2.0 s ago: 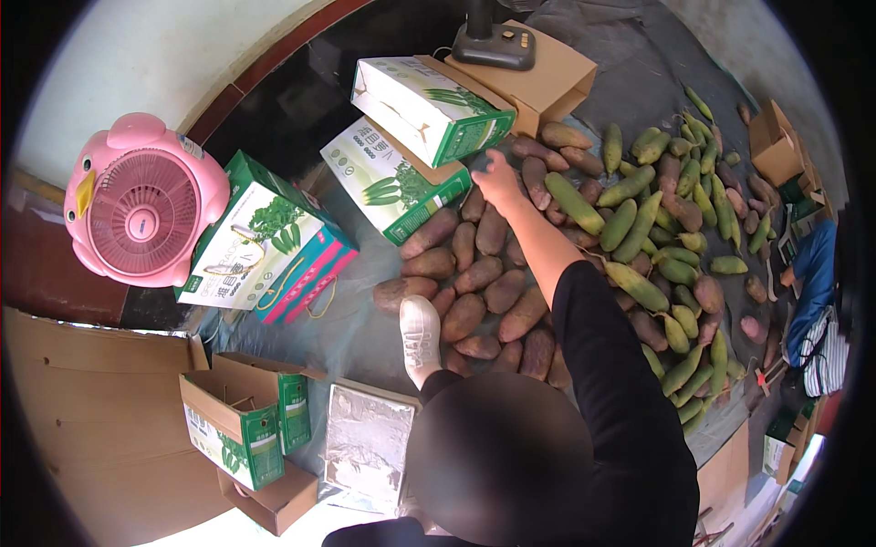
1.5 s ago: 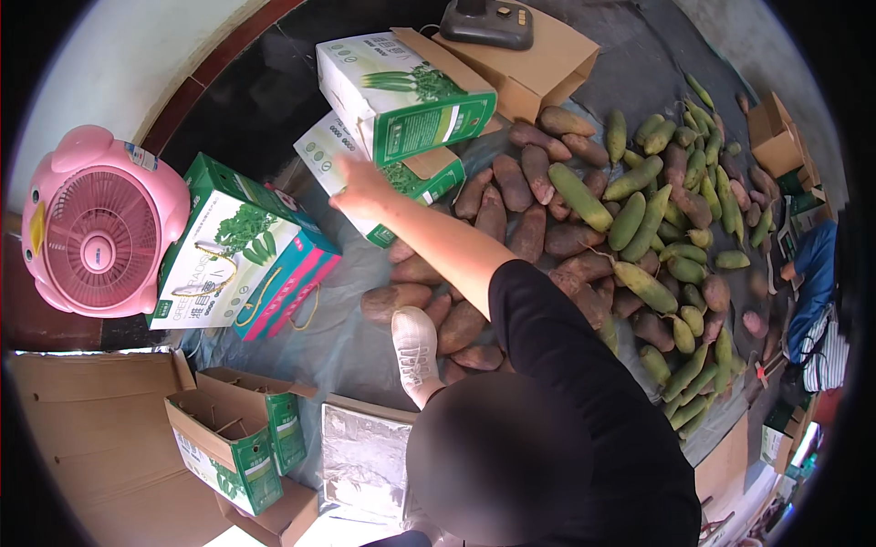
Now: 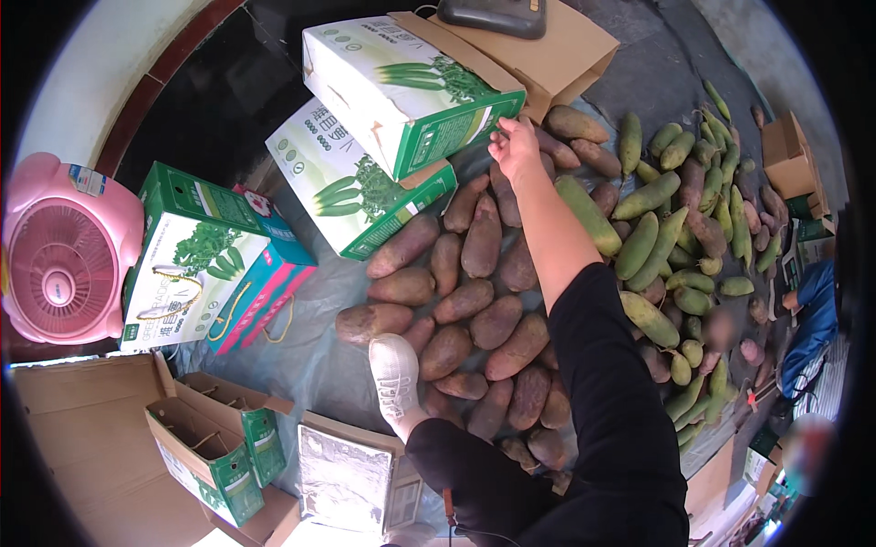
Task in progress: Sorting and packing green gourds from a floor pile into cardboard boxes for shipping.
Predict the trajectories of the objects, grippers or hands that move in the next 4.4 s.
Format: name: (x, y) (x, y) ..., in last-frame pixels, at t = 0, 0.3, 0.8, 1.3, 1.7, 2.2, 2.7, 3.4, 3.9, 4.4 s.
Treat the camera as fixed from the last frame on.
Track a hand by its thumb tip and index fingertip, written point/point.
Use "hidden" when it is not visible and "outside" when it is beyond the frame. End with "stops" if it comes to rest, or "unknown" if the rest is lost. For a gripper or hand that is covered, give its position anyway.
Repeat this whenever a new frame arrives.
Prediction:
green and white cardboard box with yellow handles: (411, 93) (393, 85) (374, 103) (422, 181) (445, 216) (448, 360) outside outside (309, 541) (311, 519)
left hand: outside outside (278, 542)/(276, 537) (262, 522)/(260, 516) (259, 526)/(256, 520) outside outside outside outside outside
right hand: (501, 121)/(510, 117) (472, 97)/(488, 85) (437, 105)/(486, 91) (457, 228)/(512, 163) (498, 287)/(541, 213) (561, 343)/(561, 316) outside outside (370, 509)/(307, 489) (584, 393)/(574, 372)

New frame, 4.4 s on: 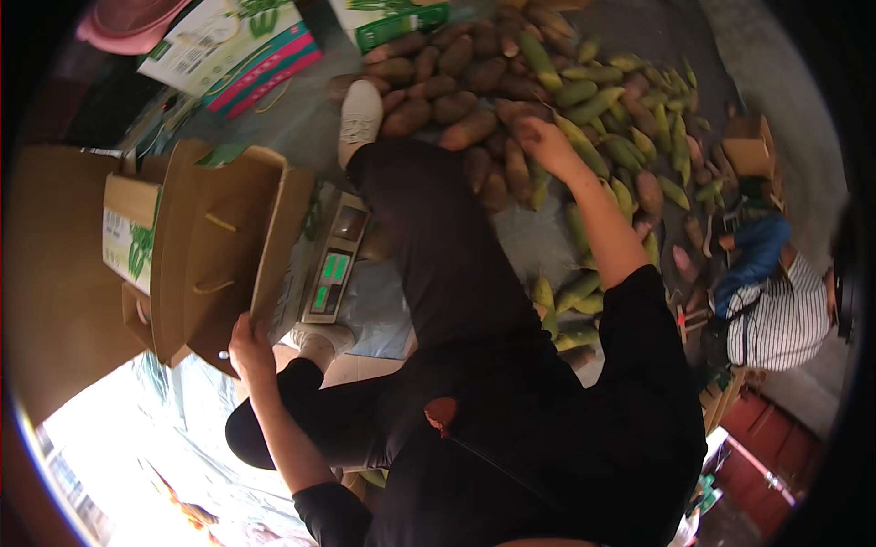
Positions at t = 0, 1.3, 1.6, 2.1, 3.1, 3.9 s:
yellow-green gourd: (542, 294) (542, 294) (558, 283) (440, 120) hidden hidden
left hand: (256, 327)/(250, 314) (266, 321)/(261, 311) (269, 323)/(264, 310) (271, 316)/(264, 306) (274, 311)/(267, 307) (262, 318)/(257, 312)
right hand: (526, 143)/(519, 123) (548, 277)/(551, 278) (575, 258)/(570, 261) (538, 85)/(508, 77) (213, 239)/(209, 231) (547, 186)/(555, 181)

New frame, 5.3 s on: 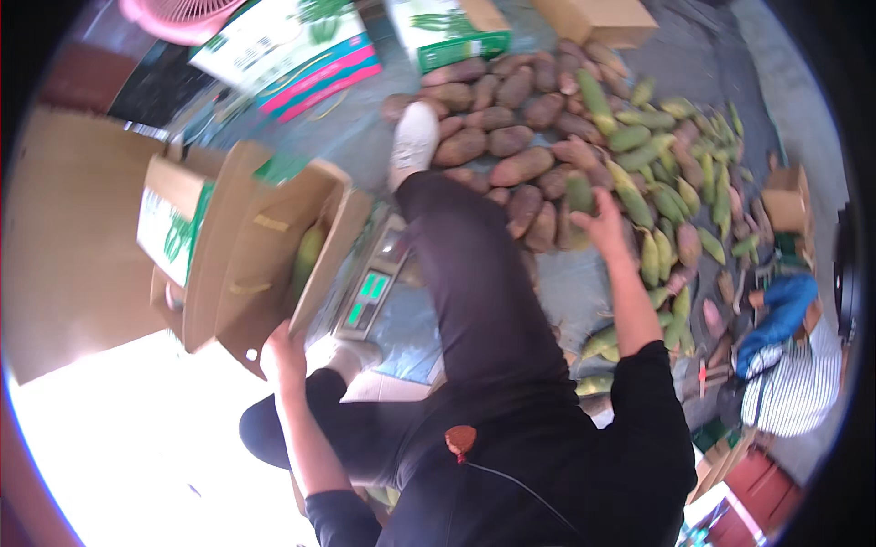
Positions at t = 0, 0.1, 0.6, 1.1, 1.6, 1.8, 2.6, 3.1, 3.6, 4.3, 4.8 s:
green and white cardboard box with yellow handles: (276, 253) (278, 255) (269, 260) (271, 249) (282, 259) (281, 257) (276, 259) (279, 261) (281, 264) (275, 266) (265, 275)
slender dark green gourd: (580, 200) (568, 165) (216, 294) hidden hidden hidden hidden hidden (323, 279) (323, 279) hidden
plump pale green gourd: (649, 258) (649, 258) (649, 258) (649, 258) (649, 258) (649, 258) (649, 258) (649, 258) (644, 258) (294, 233) hidden
right hand: (576, 220)/(586, 192) (562, 184)/(573, 147) (247, 297)/(209, 268) (255, 305)/(250, 309) (537, 140)/(531, 138) (592, 204)/(596, 204) (631, 252)/(636, 242) (622, 265)/(624, 266) (662, 239)/(659, 237) (277, 162)/(275, 182) (256, 273)/(247, 255)

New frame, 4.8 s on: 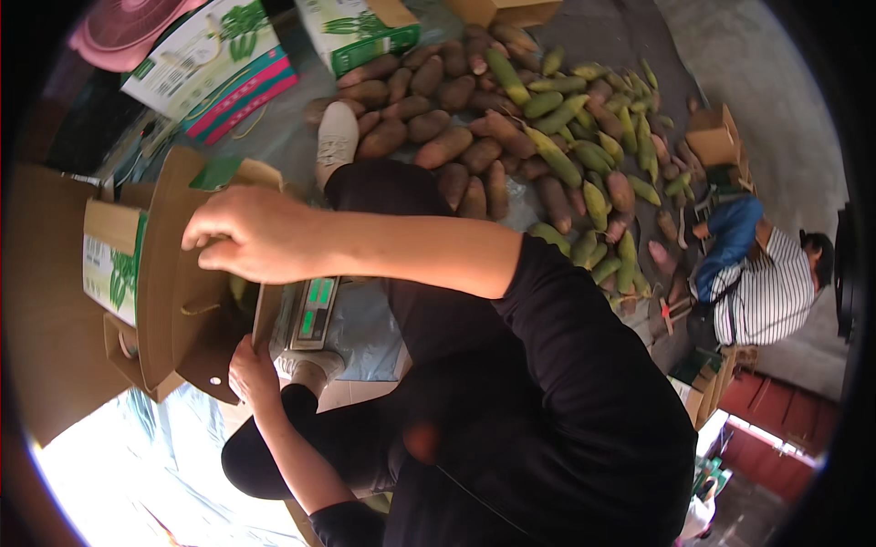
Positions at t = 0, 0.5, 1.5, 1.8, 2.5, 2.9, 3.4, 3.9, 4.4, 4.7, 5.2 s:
green and white cardboard box with yellow handles: (215, 290) (236, 263) (227, 273) (225, 273) (223, 267) (224, 269) (219, 266) (220, 272) (216, 279) (219, 277) (222, 273)
long yellow-green gourd with a tail: (554, 157) (554, 157) (544, 147) (543, 148) (544, 166) (434, 86) (201, 307) (264, 254) stops
right hand: (207, 263)/(196, 248) (557, 188)/(557, 185) (549, 169)/(564, 150) (547, 175)/(563, 156) (544, 191)/(554, 177) (459, 128)/(452, 77) (244, 276)/(203, 266) (277, 213)/(260, 186) (545, 252)/(546, 250) (571, 289)/(574, 289) (575, 258)/(581, 264)

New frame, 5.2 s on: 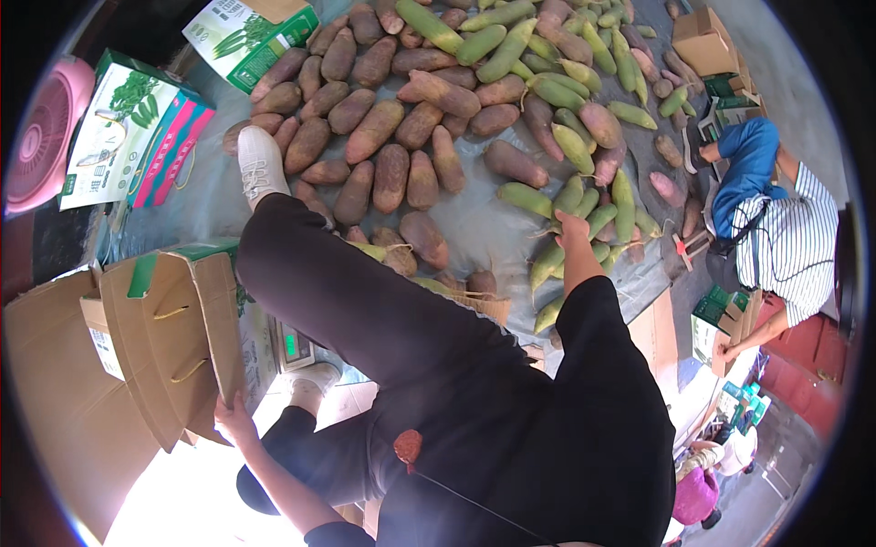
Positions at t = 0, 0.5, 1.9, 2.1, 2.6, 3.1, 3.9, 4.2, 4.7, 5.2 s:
green gourd: (568, 198) (545, 197) (192, 367) (201, 333) (211, 336) (211, 336) (211, 336) (211, 336) (211, 336) hidden
short green gourd: (526, 200) (526, 200) (526, 200) (526, 200) (526, 200) (526, 200) (510, 213) (497, 208) (291, 129) (183, 406)
left hand: (236, 393)/(228, 387) (246, 397)/(240, 392) (251, 389)/(247, 393) (244, 381)/(240, 384) (240, 392)/(235, 394) (238, 399)/(233, 398) (240, 397)/(237, 398) (249, 400)/(241, 395) (267, 415)/(239, 403) (269, 411)/(253, 401)
right hand: (556, 209)/(566, 213) (547, 206)/(540, 210) (190, 430)/(193, 409) (190, 435)/(182, 410) (436, 123)/(434, 114) (522, 198)/(525, 184) (523, 217)/(520, 200) (508, 221)/(505, 194) (302, 170)/(273, 108) (175, 416)/(146, 428)

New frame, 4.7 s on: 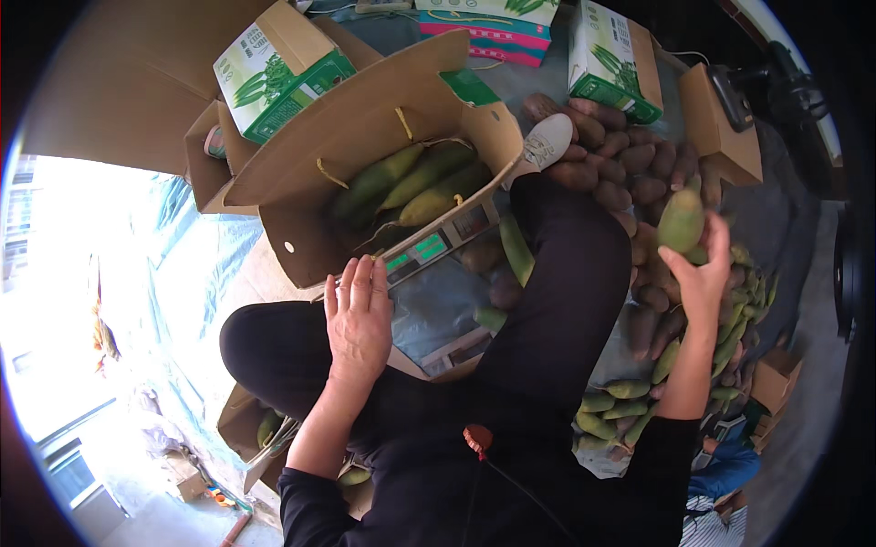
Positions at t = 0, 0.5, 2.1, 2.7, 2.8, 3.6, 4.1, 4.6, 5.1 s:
short green gourd: (682, 222) (324, 193) hidden (354, 192) stops
tapered green gourd with a yellow tip: (597, 402) (597, 402) (597, 402) (597, 402) (599, 399) (657, 286) (479, 134) (466, 180) (466, 180)
left hand: (381, 301)/(379, 263) (389, 300)/(387, 276) (340, 276)/(335, 233) (319, 273)/(313, 230) (317, 269)/(312, 228) (308, 270)/(300, 240) (302, 273)/(296, 245) (296, 266)/(295, 241) (298, 263)/(297, 238)
right hand: (671, 248)/(700, 212) (367, 202)/(320, 159) (548, 411)/(549, 411) (558, 408)/(560, 404) (564, 406)/(565, 401) (684, 308)/(685, 305) (600, 49)/(600, 37) (489, 133)/(471, 128) (645, 302)/(643, 295)

